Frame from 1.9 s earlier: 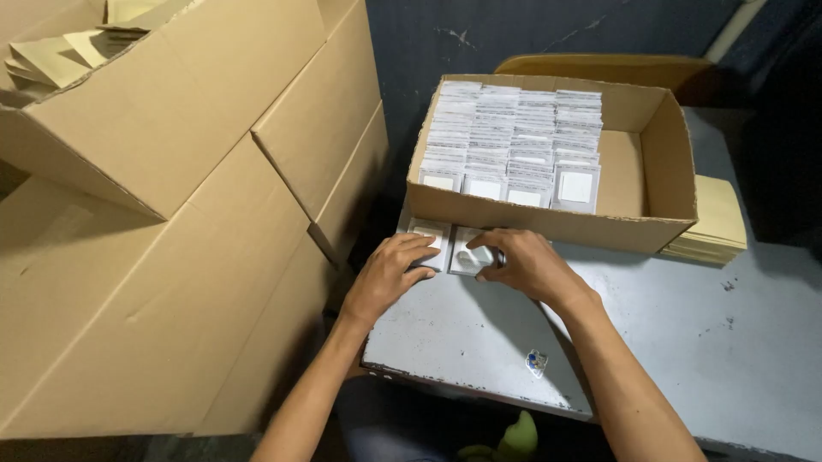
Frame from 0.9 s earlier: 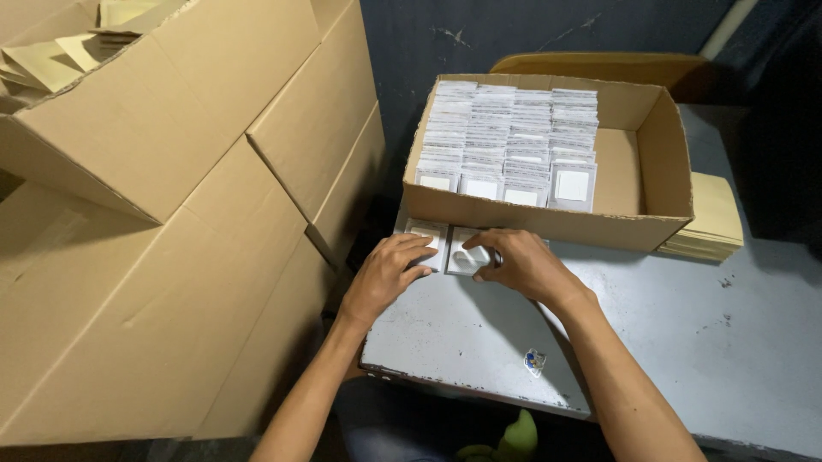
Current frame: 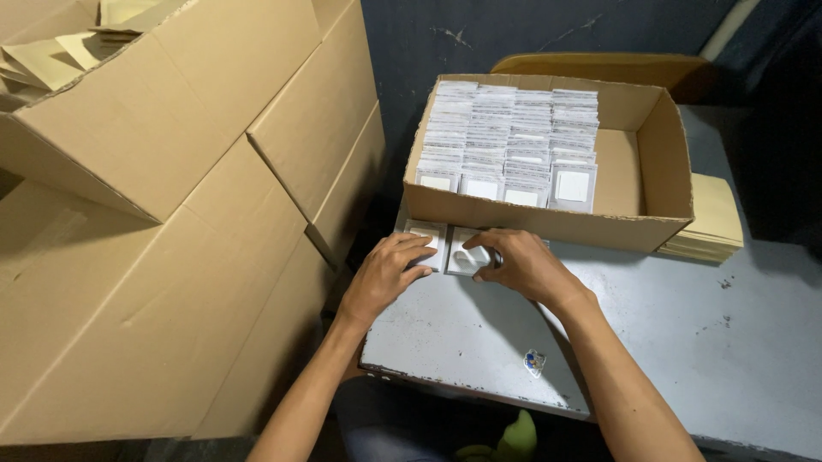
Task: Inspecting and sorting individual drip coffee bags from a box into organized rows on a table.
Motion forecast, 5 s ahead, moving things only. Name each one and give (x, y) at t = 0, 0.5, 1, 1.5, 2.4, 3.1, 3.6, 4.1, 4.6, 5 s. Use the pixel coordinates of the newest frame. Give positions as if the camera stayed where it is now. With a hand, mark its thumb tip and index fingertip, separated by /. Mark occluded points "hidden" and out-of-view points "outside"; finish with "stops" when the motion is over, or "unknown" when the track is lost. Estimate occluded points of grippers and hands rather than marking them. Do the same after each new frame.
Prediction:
drip coffee bag bunch with cream-white centers: (435, 184) (435, 184) (435, 184) (435, 184) (451, 174) (498, 196) (529, 199) (568, 223) (562, 240) (562, 241)
left hand: (432, 273)/(434, 255) (435, 276)/(435, 252) (449, 210)/(430, 228) (449, 176)/(459, 158) (456, 157)/(454, 155) (507, 175)/(510, 151) (530, 212)/(511, 216) (562, 222)/(534, 241) (555, 225)/(550, 231) (552, 222)/(554, 227)
right hand: (480, 280)/(468, 249) (480, 279)/(467, 248) (493, 231)/(490, 225) (492, 225)/(493, 229) (487, 229)/(488, 236) (502, 218)/(504, 217) (543, 212)/(540, 208) (570, 230)/(570, 229) (571, 234)/(569, 227) (554, 249)/(560, 237)

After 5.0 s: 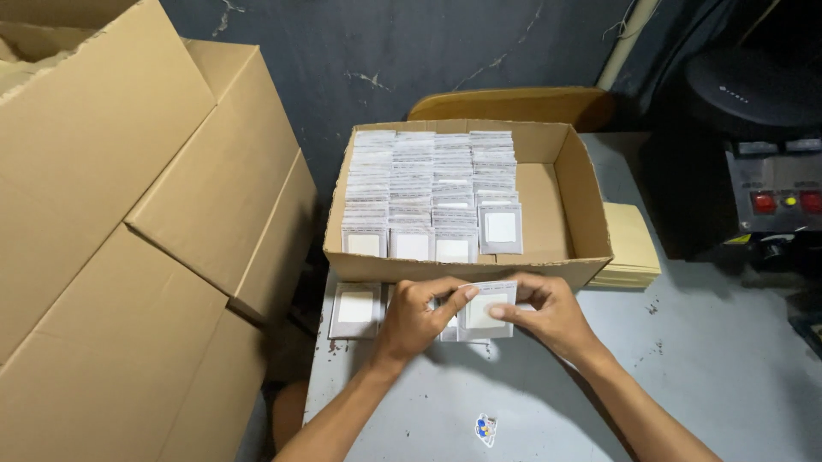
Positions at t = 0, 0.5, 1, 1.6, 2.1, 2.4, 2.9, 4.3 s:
drip coffee bag bunch with cream-white centers: (487, 311) (491, 280) (489, 293) (490, 279) (497, 274) (487, 285) (493, 281) (488, 276)
left hand: (474, 293)/(477, 296) (485, 306)/(473, 286) (473, 288)/(463, 298) (482, 293)/(469, 296) (481, 314)/(469, 286) (473, 291)/(467, 292) (479, 300)/(467, 291) (468, 293)/(462, 288)
right hand: (482, 315)/(487, 301) (485, 306)/(490, 294) (479, 309)/(484, 298) (487, 305)/(489, 289) (503, 285)/(503, 274) (484, 291)/(485, 277) (495, 290)/(494, 280) (499, 282)/(498, 278)

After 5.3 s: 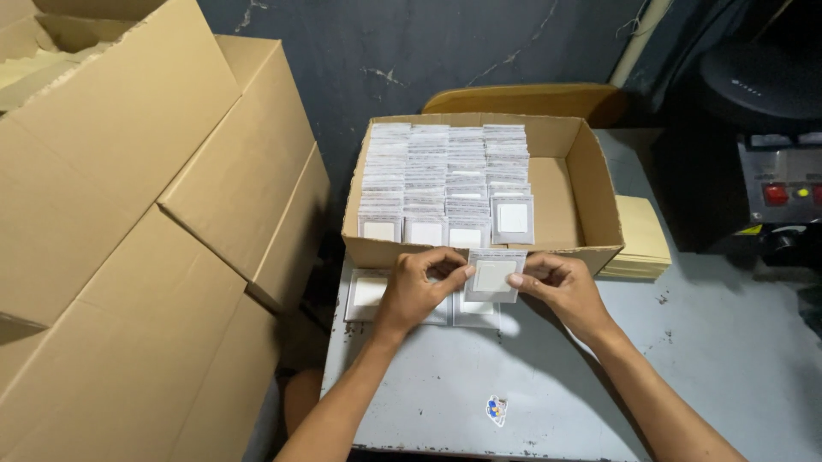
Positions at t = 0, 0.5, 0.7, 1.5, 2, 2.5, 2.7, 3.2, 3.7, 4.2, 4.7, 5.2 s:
drip coffee bag bunch with cream-white centers: (495, 276) (486, 304) (484, 300) (478, 298) stops
left hand: (473, 270)/(470, 270) (456, 263)/(449, 270) (453, 278)/(450, 278) (450, 294)/(461, 280) (461, 312)/(470, 285) (473, 324)/(480, 290) (474, 322)/(479, 290) (474, 286)/(473, 271) (475, 275)/(457, 292) (467, 278)/(470, 265) (468, 278)/(469, 268) (434, 244)/(434, 234)
right hand: (504, 278)/(506, 273) (504, 295)/(502, 287) (503, 293)/(502, 282) (505, 294)/(505, 274) (507, 290)/(507, 274) (507, 293)/(504, 277) (508, 293)/(503, 278) (511, 286)/(509, 273) (507, 275)/(516, 290) (513, 279)/(513, 280) (514, 278)/(513, 277) (505, 287)/(505, 283)

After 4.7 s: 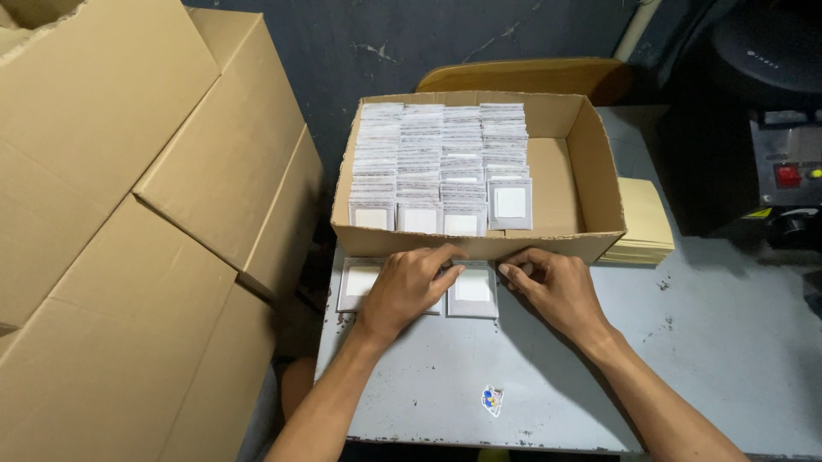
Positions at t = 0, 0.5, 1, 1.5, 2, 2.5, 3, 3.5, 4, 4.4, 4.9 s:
drip coffee bag bunch with white centers: (419, 219) (419, 219) (419, 219) (419, 219) (419, 219) (422, 219) (422, 207) (459, 185) (499, 249) (497, 252) (508, 254)
left hand: (461, 270)/(462, 259) (425, 235)/(425, 225) (404, 219)/(409, 194) (378, 201)/(393, 193) (401, 227)/(410, 216) (404, 228)/(410, 217) (407, 196)/(409, 189) (440, 178)/(429, 156) (484, 243)/(483, 226) (485, 270)/(472, 231) (497, 282)/(488, 271)
right hand: (509, 269)/(509, 266) (500, 278)/(500, 273) (502, 285)/(502, 283) (505, 286)/(505, 283) (505, 286)/(505, 283) (505, 286)/(505, 284) (508, 290)/(506, 284) (503, 289)/(500, 284) (512, 271)/(505, 273) (497, 275)/(493, 262) (506, 266)/(505, 252)

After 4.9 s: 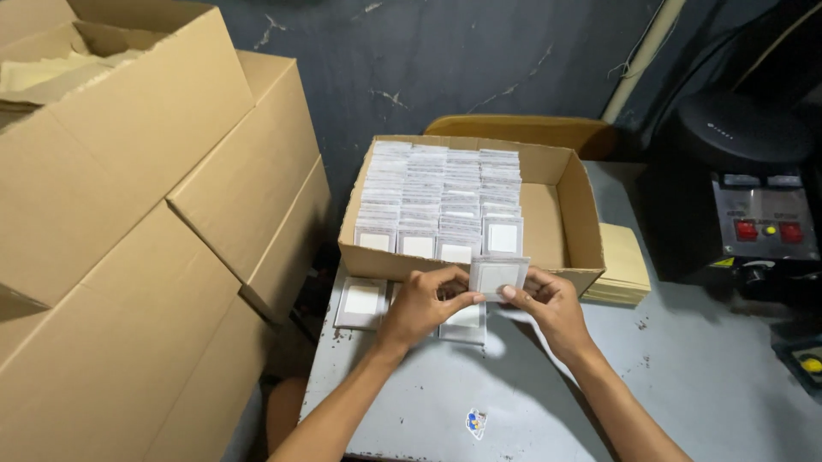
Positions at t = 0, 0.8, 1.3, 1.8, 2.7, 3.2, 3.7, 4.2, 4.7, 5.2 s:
drip coffee bag bunch with white centers: (497, 278) (484, 301) (485, 302) (489, 298) (490, 274) (487, 279) (488, 267) (489, 273) stops
left hand: (484, 299)/(476, 289) (475, 293)/(468, 293) (478, 298)/(468, 296) (473, 284)/(468, 290) (481, 296)/(463, 304) (469, 280)/(458, 299) (479, 286)/(461, 294) (478, 285)/(462, 304) (474, 282)/(458, 303) (474, 279)/(454, 303)

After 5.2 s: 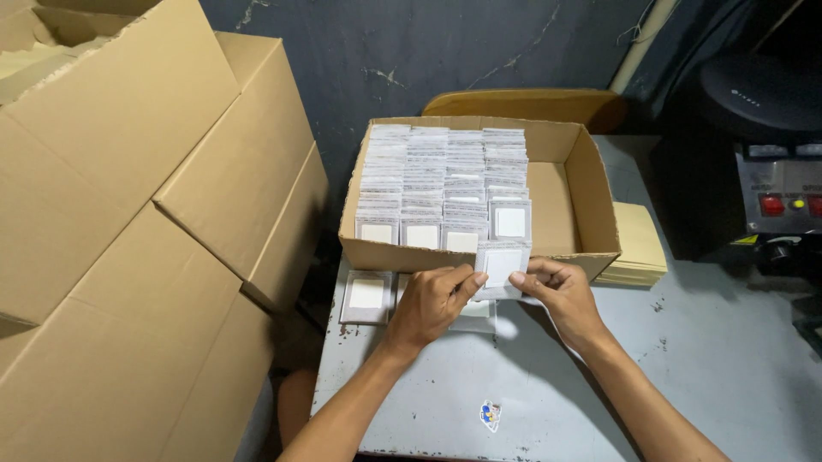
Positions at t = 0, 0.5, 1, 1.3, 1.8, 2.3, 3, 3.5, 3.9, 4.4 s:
drip coffee bag bunch with white centers: (501, 269) (500, 272) (499, 276) (499, 276) (497, 281) (498, 286) (489, 275) (480, 265) (486, 269) (490, 278)
left hand: (486, 275)/(465, 300) (483, 273)/(465, 301) (481, 276)/(467, 300) (480, 274)/(466, 301) (479, 276)/(467, 297) (486, 284)/(472, 289) (471, 273)/(461, 287) (462, 262)/(454, 278) (469, 266)/(460, 280) (473, 266)/(469, 276)
right hand: (503, 273)/(500, 266) (504, 271)/(501, 267) (503, 274)/(500, 271) (499, 278)/(498, 274) (493, 282)/(493, 277) (498, 287)/(497, 282) (496, 289)/(494, 276) (487, 287)/(490, 267) (491, 282)/(493, 274) (487, 288)/(487, 276)

